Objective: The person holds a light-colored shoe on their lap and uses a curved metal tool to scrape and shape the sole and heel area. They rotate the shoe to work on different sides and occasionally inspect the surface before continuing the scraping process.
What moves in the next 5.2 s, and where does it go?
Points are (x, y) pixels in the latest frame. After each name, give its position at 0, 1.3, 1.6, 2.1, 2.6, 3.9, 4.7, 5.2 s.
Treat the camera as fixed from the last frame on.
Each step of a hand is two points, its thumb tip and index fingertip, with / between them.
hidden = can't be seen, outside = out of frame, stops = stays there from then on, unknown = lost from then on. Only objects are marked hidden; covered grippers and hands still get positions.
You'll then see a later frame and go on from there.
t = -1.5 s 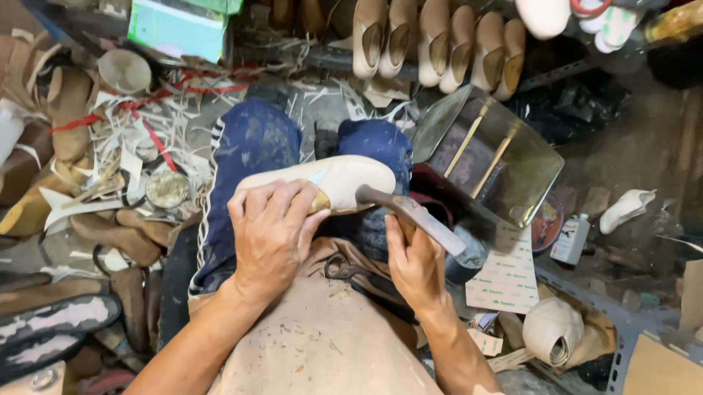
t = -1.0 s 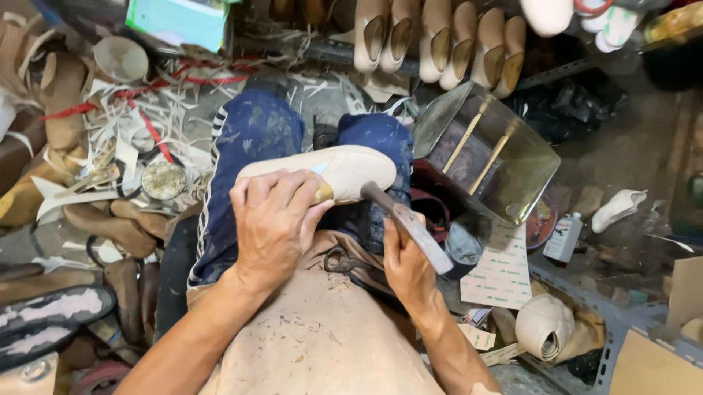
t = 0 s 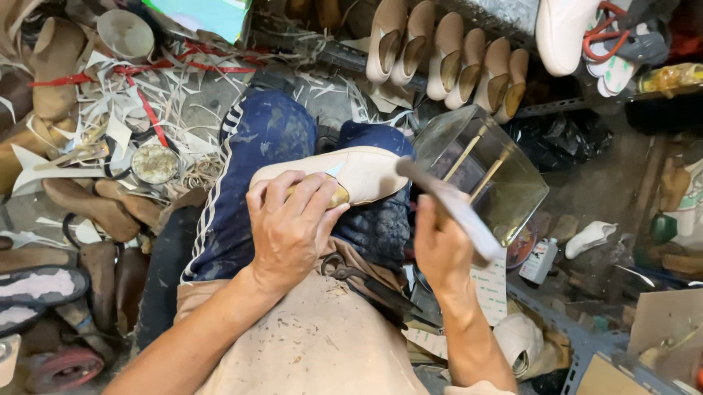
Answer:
cream slip-on shoe on a wooden last: (335, 179) (308, 147) (309, 150) (318, 162) (321, 172) (310, 162) (311, 162) (318, 170)
wooden-handled cobbler's hammer: (443, 211) (489, 28) stops
left hand: (349, 209)/(336, 190) (256, 124)/(325, 125) (255, 122)/(324, 121) (309, 136)/(336, 131) (314, 150)/(341, 153) (276, 133)/(326, 139) (277, 132)/(329, 142) (281, 133)/(343, 137)
right hand: (427, 199)/(430, 198) (403, 143)/(405, 134) (406, 142)/(406, 136) (351, 172)/(344, 146) (334, 172)/(345, 166) (391, 186)/(421, 155) (390, 179)/(394, 165) (389, 178)/(394, 166)

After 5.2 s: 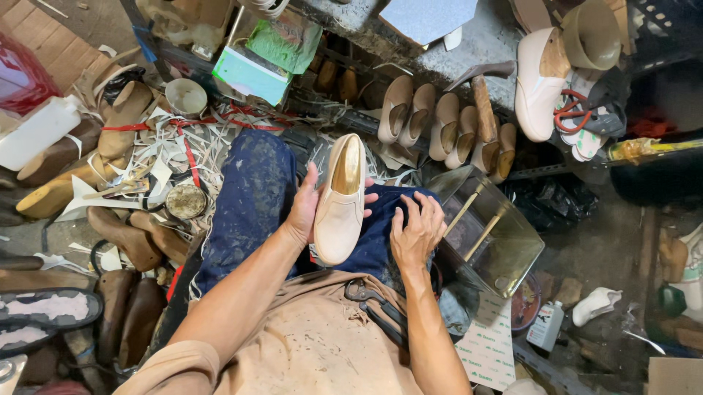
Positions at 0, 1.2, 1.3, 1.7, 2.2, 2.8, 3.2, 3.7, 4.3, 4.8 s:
cream slip-on shoe on a wooden last: (341, 201) (332, 209) (333, 209) (337, 211) (342, 208) (349, 192) (340, 193) (348, 210) (354, 215) (362, 219)
black-handled metal pincers: (378, 309) (378, 309) (378, 309) (378, 309) (378, 309) (378, 309) (378, 309) (379, 315) (357, 276) (369, 283)
left hand: (314, 168)/(363, 176) (285, 188)/(352, 194) (286, 188)/(352, 194) (290, 188)/(356, 196) (301, 198)/(342, 188) (340, 186)/(316, 156) (339, 189)/(322, 163) (332, 239)/(332, 209) (333, 238)/(336, 217) (341, 245)/(340, 221)
right hand: (400, 215)/(404, 204) (399, 213)/(403, 204) (400, 213)/(403, 204) (401, 213)/(403, 204) (349, 247)/(368, 219) (360, 218)/(382, 179) (365, 191)/(358, 169) (396, 329)/(393, 319) (355, 296)/(348, 269) (370, 305)/(366, 296)

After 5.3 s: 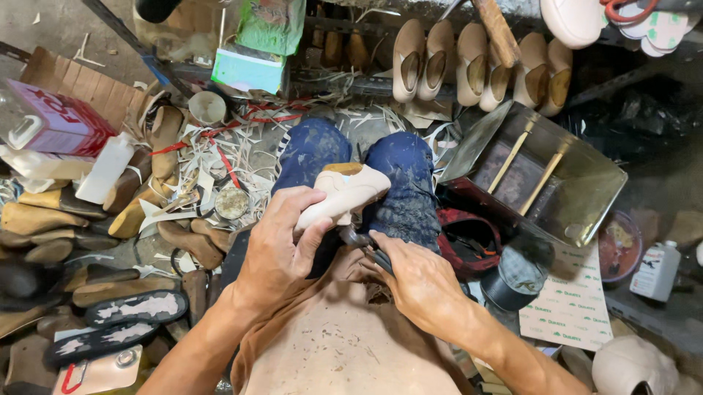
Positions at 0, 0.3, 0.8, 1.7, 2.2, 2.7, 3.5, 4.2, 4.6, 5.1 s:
cream slip-on shoe on a wooden last: (346, 194) (350, 200) (345, 210) (346, 211) (328, 202) (341, 191) (337, 206) (330, 215) (329, 203) (335, 199)
black-handled metal pincers: (373, 253) (382, 261) (394, 280) (381, 278) (391, 284) (429, 284) (334, 263) (340, 265) (353, 239) (365, 238)
left hand: (324, 229)/(322, 201) (336, 240)/(338, 213) (343, 255)/(340, 227) (336, 255)/(337, 228) (280, 200)/(293, 186) (288, 187)/(303, 178) (315, 238)/(320, 207) (310, 245)/(315, 219) (307, 223)/(314, 199) (313, 220)/(320, 197)
right hand: (380, 275)/(375, 241) (383, 285)/(384, 259) (400, 305)/(398, 283) (384, 299)/(373, 275) (400, 302)/(390, 275) (434, 280)/(414, 274) (362, 280)/(354, 258) (374, 288)/(378, 271) (388, 262)/(386, 244) (387, 258)/(387, 249)

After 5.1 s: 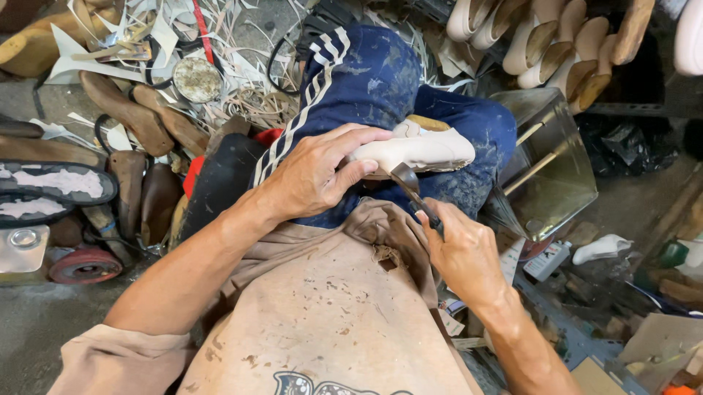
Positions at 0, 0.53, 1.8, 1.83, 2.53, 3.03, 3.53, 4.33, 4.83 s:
cream slip-on shoe on a wooden last: (411, 150) (414, 150) (414, 155) (414, 157) (424, 154) (420, 147) (421, 147) (402, 155) (398, 158)
wooden-handled cobbler's hammer: (634, 27) (634, 27) (634, 27) (634, 27) (634, 27) (634, 27) (634, 27) outside (454, 192)
black-handled metal pincers: (422, 204) (435, 204) (432, 196) (430, 198) (420, 202) (425, 201) (404, 204) (422, 272) (422, 272)
left hand: (373, 166)/(389, 139) (387, 170)/(396, 144) (385, 168)/(395, 144) (385, 167)/(395, 143) (387, 171)/(400, 148) (393, 167)/(396, 140) (402, 182)/(395, 145) (397, 151)/(385, 136) (392, 152)/(391, 135)
right hand: (421, 223)/(420, 213) (433, 234)/(432, 221) (424, 233)/(419, 233) (423, 232)/(418, 230) (421, 230)/(427, 220) (419, 231)/(418, 219) (401, 225)/(406, 239) (620, 10)/outside (432, 196)/(432, 186)

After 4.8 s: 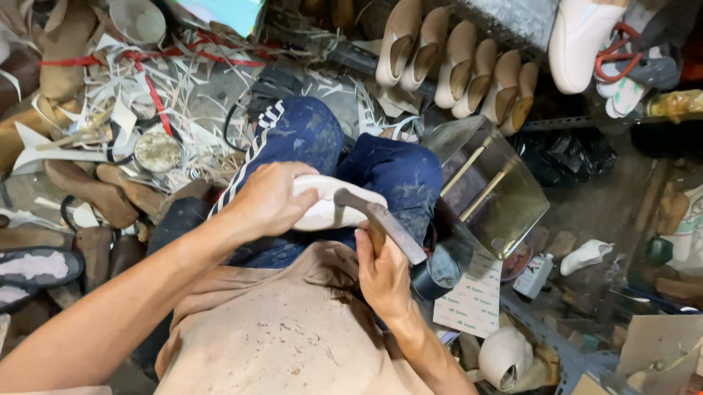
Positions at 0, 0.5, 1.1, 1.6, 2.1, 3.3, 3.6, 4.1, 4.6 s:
cream slip-on shoe on a wooden last: (330, 204) (322, 202) (319, 195) (318, 198) (312, 196) (356, 198) (352, 204) (354, 209) (349, 203)
wooden-handled cobbler's hammer: (378, 228) (366, 237) (376, 218) (383, 223) (366, 211) (447, 264) (447, 261) (413, 172) (412, 231)
left hand: (321, 200)/(322, 184) (315, 201)/(311, 174) (253, 163)/(293, 163) (244, 165)/(281, 161) (241, 162)/(276, 155) (335, 237)/(345, 167) (337, 236)/(329, 195) (331, 238)/(334, 207) (345, 237)/(331, 197)
right hand: (363, 234)/(364, 225) (358, 236)/(357, 229) (356, 220)/(369, 228) (375, 219)/(356, 245) (359, 215)/(347, 232) (431, 267)/(429, 260) (431, 263)/(426, 255) (399, 189)/(417, 195) (394, 243)/(400, 259)

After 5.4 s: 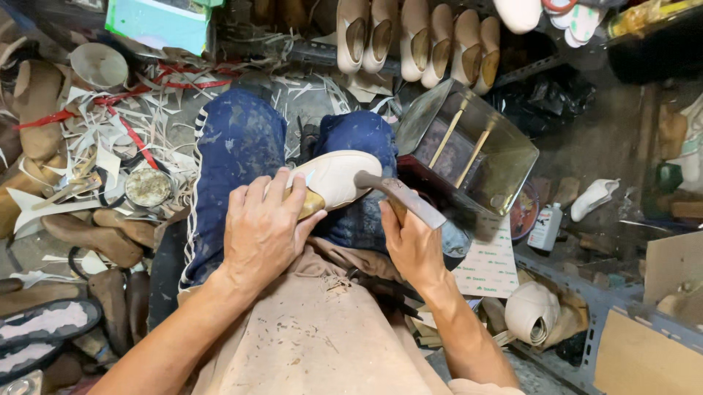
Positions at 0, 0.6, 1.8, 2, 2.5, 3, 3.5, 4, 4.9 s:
cream slip-on shoe on a wooden last: (324, 184) (310, 180) (288, 144) (291, 143) (289, 144) (286, 140) (302, 160) (321, 182) (239, 110)
wooden-handled cobbler's hammer: (399, 205) outside outside stops
black-handled metal pincers: (387, 292) (387, 292) (387, 292) (387, 292) (387, 292) (387, 292) (387, 292) (400, 279) (338, 207)
left hand: (327, 216)/(303, 184) (313, 216)/(305, 192) (226, 119)/(294, 108) (229, 119)/(294, 108) (231, 122)/(300, 115) (244, 121)/(299, 121) (279, 130)/(321, 131) (341, 149)/(318, 126) (269, 109)/(220, 41)
right hand: (389, 198)/(389, 210) (457, 14)/outside (394, 117)/(395, 109) (397, 116)/(398, 109) (398, 116)/(397, 110) (399, 114)/(399, 109) (416, 116)/(410, 105) (408, 284)/(407, 272) (332, 208)/(319, 199)

